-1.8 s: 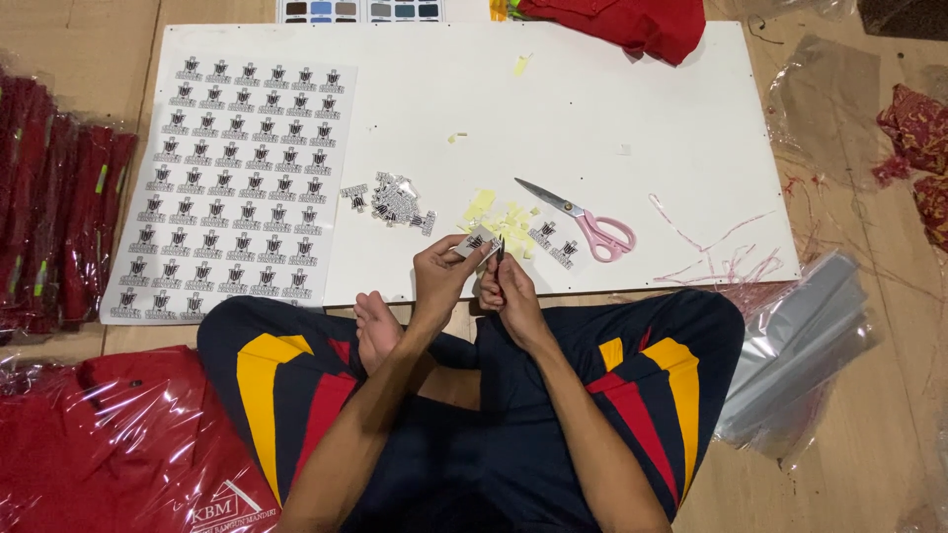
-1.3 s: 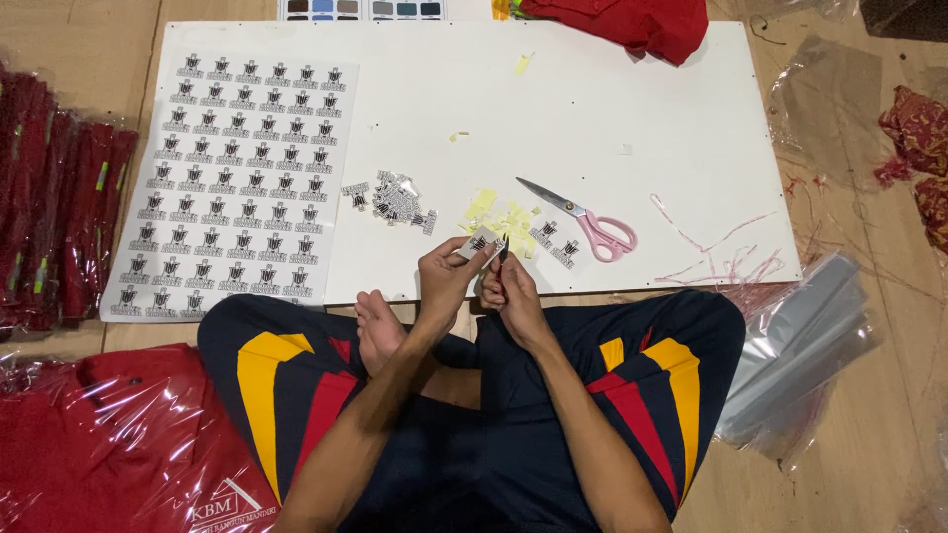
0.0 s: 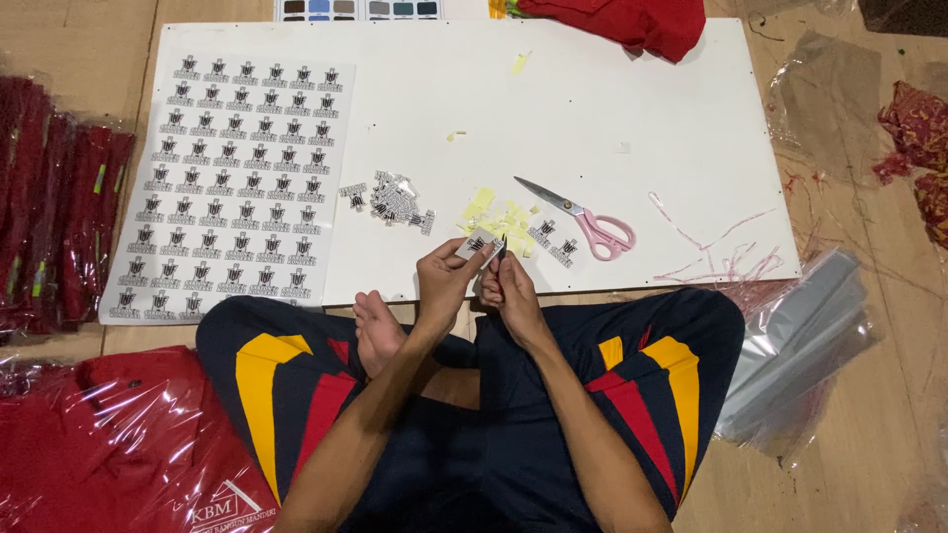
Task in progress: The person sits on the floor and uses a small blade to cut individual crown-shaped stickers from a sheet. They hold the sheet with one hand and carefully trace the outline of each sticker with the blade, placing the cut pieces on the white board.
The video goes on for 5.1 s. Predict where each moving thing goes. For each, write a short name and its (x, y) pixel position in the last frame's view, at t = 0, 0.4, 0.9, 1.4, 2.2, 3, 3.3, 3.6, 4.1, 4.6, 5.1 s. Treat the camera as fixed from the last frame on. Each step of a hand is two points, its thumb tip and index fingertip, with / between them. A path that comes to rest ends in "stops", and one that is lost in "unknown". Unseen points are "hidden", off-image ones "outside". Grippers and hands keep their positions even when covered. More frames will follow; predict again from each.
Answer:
small translucent logo sticker: (477, 246) (476, 244) (477, 242) (469, 229) (470, 229) (469, 230) (469, 232) (472, 234) (472, 236) (471, 234) (468, 228)
left hand: (495, 249)/(488, 241) (494, 246)/(486, 237) (492, 248)/(485, 237) (480, 238)/(473, 223) (478, 240)/(470, 231) (478, 242)/(470, 234) (482, 240)/(477, 235) (485, 242)/(480, 246) (488, 242)/(477, 256) (486, 243)/(480, 243) (474, 239)/(471, 222)

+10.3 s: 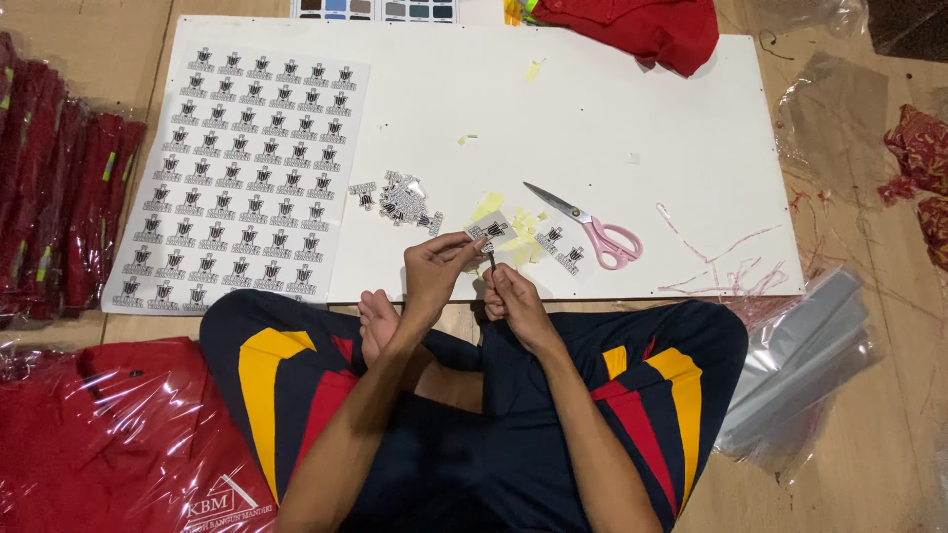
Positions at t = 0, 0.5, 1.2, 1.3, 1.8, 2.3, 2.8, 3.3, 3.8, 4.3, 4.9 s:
small translucent logo sticker: (492, 230) (482, 225) (494, 246) (494, 246) (495, 245) (494, 247) (496, 249) (500, 236) (503, 249) (494, 252) (486, 247)
small black and red thread snips: (492, 261) (492, 264) (483, 270) (483, 270) (484, 269) (484, 269) (485, 271) (528, 260) (542, 266) stops
left hand: (485, 243)/(479, 238) (472, 235)/(473, 231) (480, 245)/(476, 232) (482, 247)/(478, 235) (481, 245)/(477, 236) (483, 247)/(478, 238) (483, 249)/(479, 239) (492, 251)/(482, 237) (504, 258)/(495, 247) (499, 257)/(496, 249) (494, 249)/(492, 240)
right hand: (497, 268)/(487, 287) (496, 270)/(486, 287) (486, 276)/(481, 294) (489, 275)/(482, 294) (488, 274)/(483, 293) (488, 274)/(483, 293) (487, 276)/(482, 293) (504, 264)/(507, 257) (509, 265)/(516, 258) (505, 266)/(508, 262) (511, 266)/(508, 260)

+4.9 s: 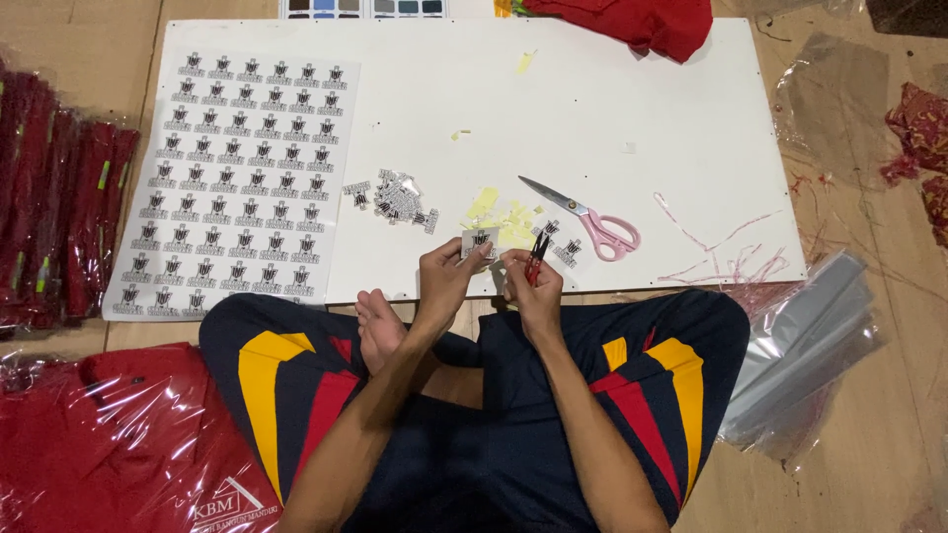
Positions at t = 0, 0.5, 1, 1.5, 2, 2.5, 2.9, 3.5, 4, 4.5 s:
small black and red thread snips: (536, 259) (518, 252) (499, 256) stops
right hand: (506, 262)/(503, 256) (518, 252)/(498, 248) (505, 261)/(481, 267) (503, 261)/(484, 273) (501, 261)/(485, 274) stops

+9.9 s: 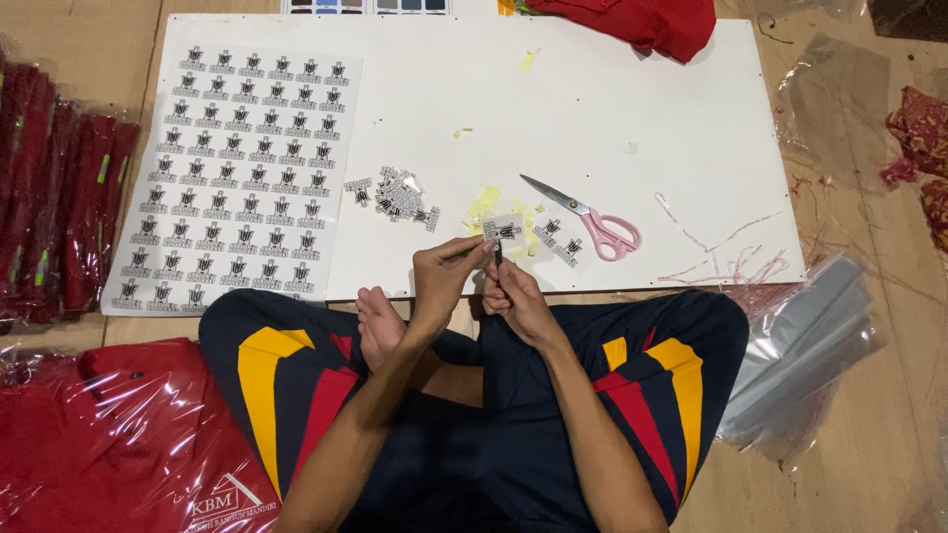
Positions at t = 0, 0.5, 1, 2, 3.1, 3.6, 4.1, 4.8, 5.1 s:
small translucent logo sticker: (504, 231) (490, 234) (490, 240) (491, 241) (484, 246) (485, 251) (482, 252) (490, 257) (495, 247)
small black and red thread snips: (498, 258) (500, 258) (504, 258) (504, 259) (501, 254) (501, 253) (500, 254) (513, 254) (523, 257)
left hand: (493, 247)/(488, 235) (487, 244)/(484, 234) (491, 248)/(487, 243) (493, 250)/(489, 245) (487, 254)/(473, 268) (483, 239)/(480, 252) (478, 245)/(475, 250) (488, 252)/(491, 247) (489, 251)/(484, 230)
right hand: (503, 262)/(492, 279) (505, 262)/(493, 277) (508, 261)/(496, 275) (507, 260)/(496, 276) (501, 266)/(485, 254) (499, 264)/(487, 267) (499, 266)/(484, 263) (490, 263)/(497, 264) (497, 258)/(506, 263)

